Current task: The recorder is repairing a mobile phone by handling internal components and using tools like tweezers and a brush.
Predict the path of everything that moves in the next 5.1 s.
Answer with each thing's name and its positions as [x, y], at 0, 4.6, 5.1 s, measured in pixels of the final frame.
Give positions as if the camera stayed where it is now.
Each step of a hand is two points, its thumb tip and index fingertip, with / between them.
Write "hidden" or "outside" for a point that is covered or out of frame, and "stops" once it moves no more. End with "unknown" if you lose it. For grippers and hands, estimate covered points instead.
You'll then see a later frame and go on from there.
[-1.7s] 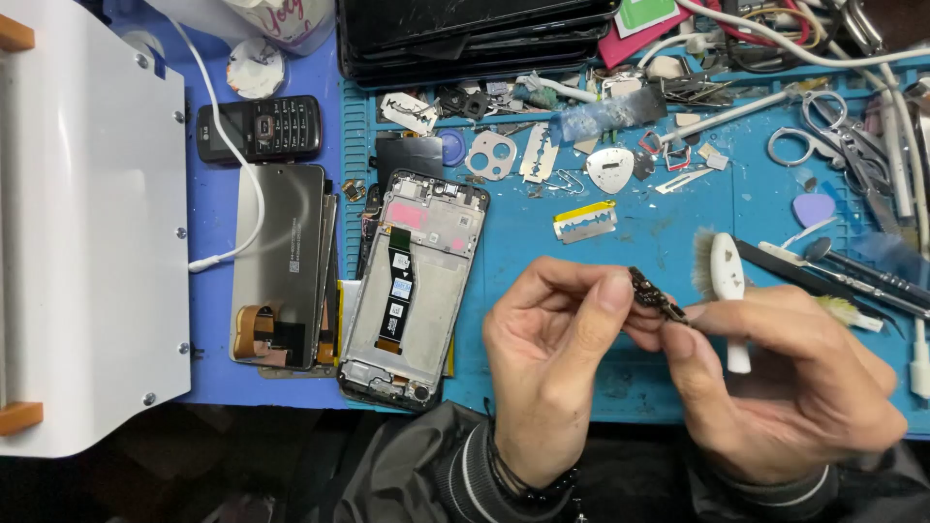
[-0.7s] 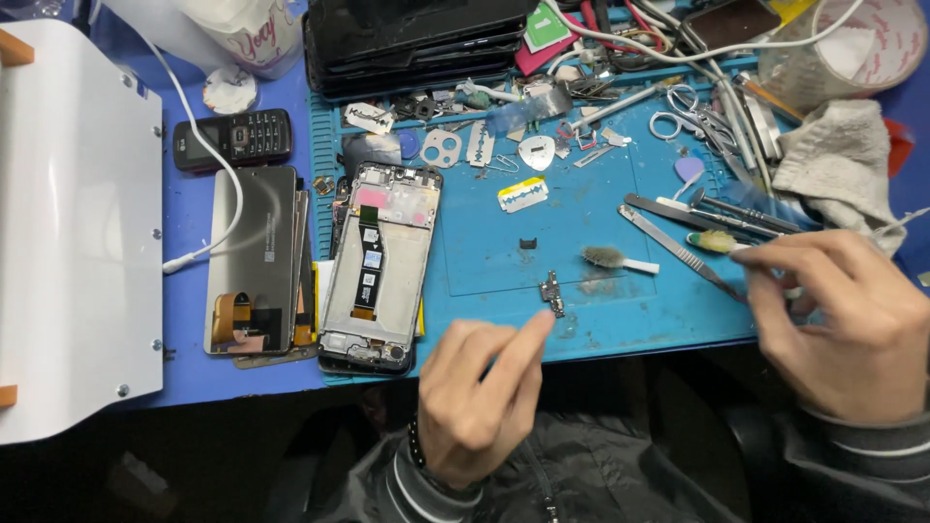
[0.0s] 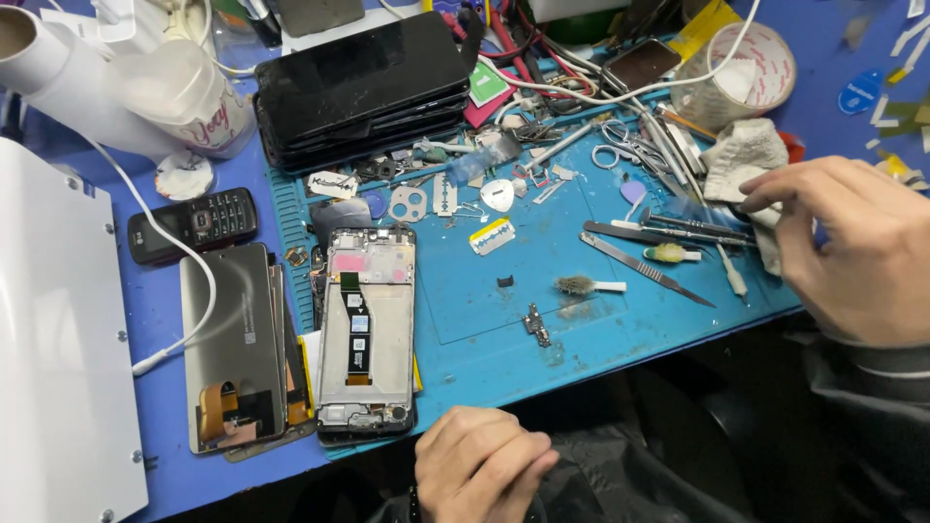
green and magenta wipe packet: hidden outside [511, 402]
left hand: [561, 449]/[539, 441] outside [488, 441]/[474, 431]
right hand: [774, 191]/[762, 187] [638, 212]/[631, 178] [522, 388]/[508, 368]

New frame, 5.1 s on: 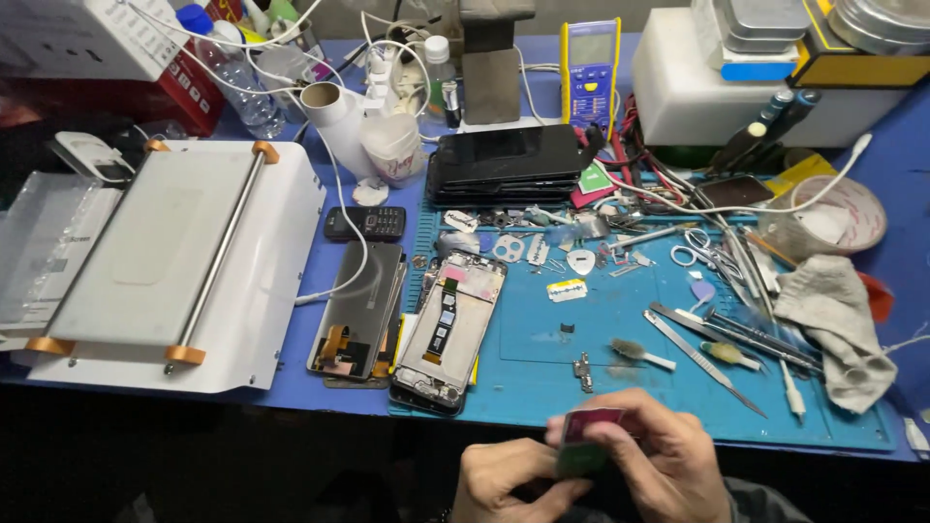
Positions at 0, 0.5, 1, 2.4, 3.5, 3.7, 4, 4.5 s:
green and magenta wipe packet: [587, 440] [614, 448] [593, 387] [598, 373] [717, 396] [695, 403] [691, 417] [657, 407]
torn magenta packet piece: hidden hidden hidden hidden [589, 394] [591, 407] [634, 407] hidden
small white folded wipe: hidden hidden hidden hidden [668, 370] [640, 371] [671, 365] [669, 377]
left hand: [559, 465]/[550, 452] [600, 439]/[589, 428] [584, 369]/[586, 362] [588, 359]/[588, 354] [584, 383]/[585, 372] [589, 391]/[588, 377] [621, 396]/[612, 388] [657, 440]/[645, 414]
right hand: [599, 431]/[590, 413] [618, 447]/[617, 426] [641, 408]/[619, 382] [615, 374]/[620, 362] [674, 373]/[672, 366] [652, 380]/[658, 372] [674, 379]/[669, 376] [676, 382]/[662, 378]

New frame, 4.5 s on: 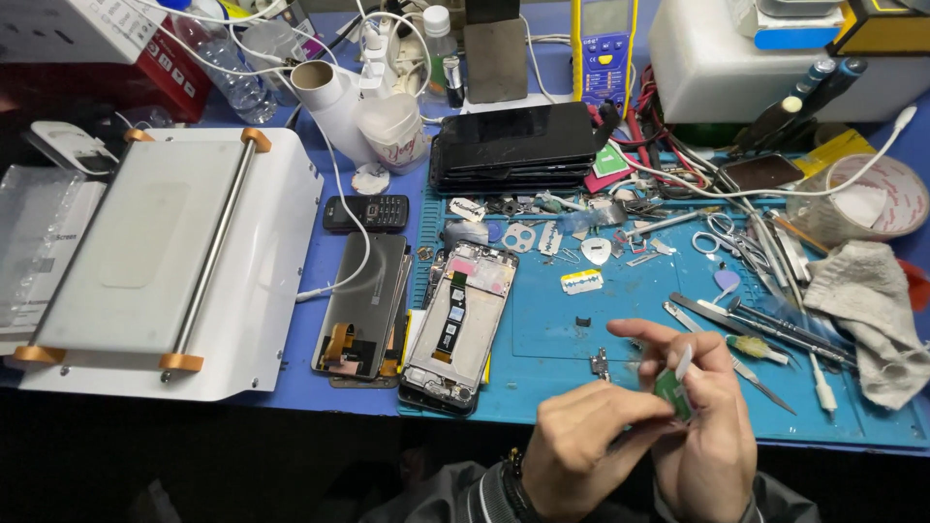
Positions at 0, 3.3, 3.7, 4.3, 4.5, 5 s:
small white folded wipe: [683, 362] hidden [608, 423] [642, 420] [610, 404] [633, 397]
right hand: [690, 367]/[676, 363] [739, 416]/[731, 414] [637, 408]/[638, 398] [645, 433]/[645, 412] [630, 412]/[627, 397] [645, 401]/[639, 393]

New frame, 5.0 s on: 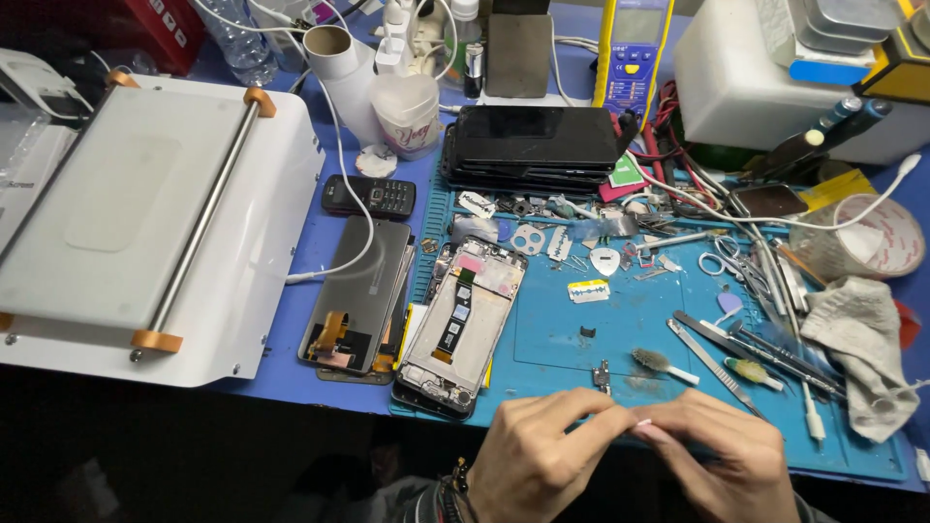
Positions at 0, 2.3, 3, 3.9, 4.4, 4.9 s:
small white folded wipe: [642, 423] [607, 409] [599, 490] [584, 471] [631, 474] [580, 457]
left hand: [611, 435]/[628, 411] [590, 419]/[600, 395] [586, 496]/[595, 476] [573, 479]/[565, 449] [620, 497]/[626, 468] [566, 472]/[577, 459]

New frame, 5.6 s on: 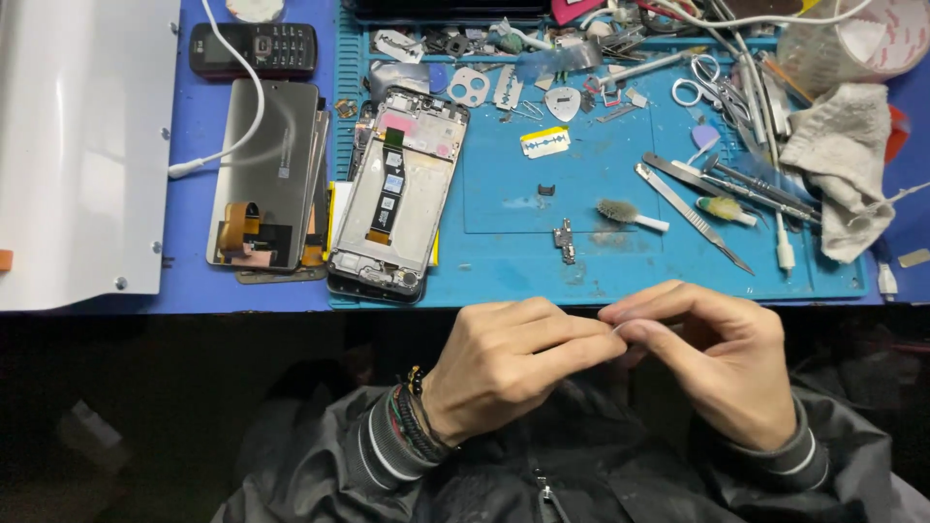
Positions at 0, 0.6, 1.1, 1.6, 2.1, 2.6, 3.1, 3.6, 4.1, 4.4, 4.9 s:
small black circuit board: [564, 241] [564, 241] [566, 259] [589, 255] [599, 245] [603, 248] [601, 253] stops
small white folded wipe: [620, 328] [635, 245] [631, 252] [658, 244] [686, 233] [629, 256] [655, 247] [653, 248] [654, 241] [660, 255] [636, 258]
left hand: [581, 349]/[613, 332] [604, 291]/[579, 245] [602, 288]/[579, 241] [630, 279]/[601, 239] [646, 265]/[611, 216] [644, 273]/[614, 216] [638, 267]/[610, 211] [642, 273]/[605, 217] stops
right hand: [634, 324]/[627, 323] [671, 245]/[669, 228] [660, 258]/[659, 241] [677, 249]/[674, 228] [703, 237]/[700, 214] [652, 253]/[654, 233] [670, 246]/[669, 232] [665, 248]/[670, 233] [653, 255]/[661, 218] [663, 257]/[655, 245] [644, 261]/[633, 231]

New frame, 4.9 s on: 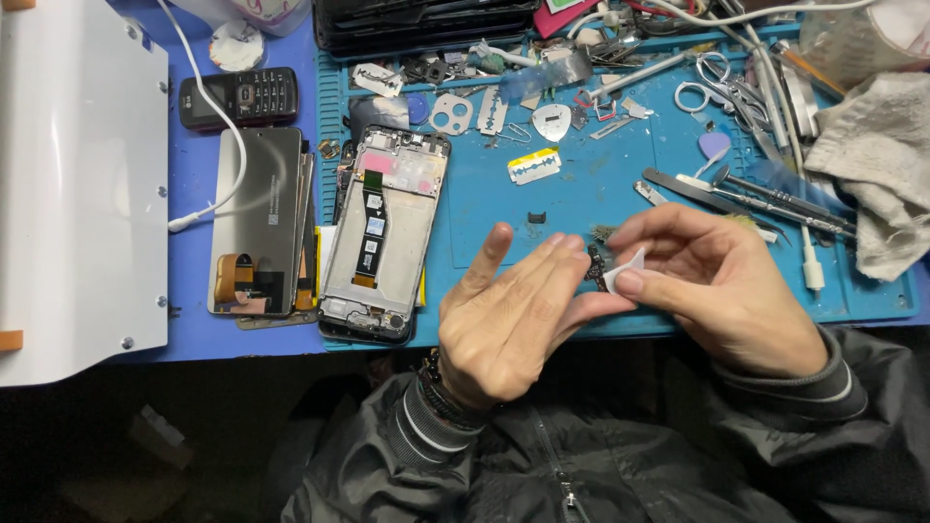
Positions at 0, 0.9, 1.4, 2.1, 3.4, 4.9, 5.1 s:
small black circuit board: [596, 266] [613, 240] [615, 253] [585, 252] [557, 244] [555, 226] [559, 227]
small white folded wipe: [625, 272] [631, 252] [643, 263] [610, 258] [587, 251] [588, 230] [588, 230]
silver ridged tweezers: [652, 193] [652, 193] [652, 193] [652, 193] [704, 220] [725, 230] [722, 226]
left hand: [617, 293]/[571, 246] [603, 269]/[599, 250] [611, 275]/[610, 258] [591, 270]/[587, 251] [566, 267]/[576, 250] [562, 247]/[570, 229] [558, 249]/[571, 234]
right hand: [632, 275]/[622, 241] [630, 256]/[624, 247] [634, 270]/[645, 251] [716, 255]/[750, 194] [725, 268]/[746, 243] [640, 231]/[656, 232] [635, 227]/[654, 226]

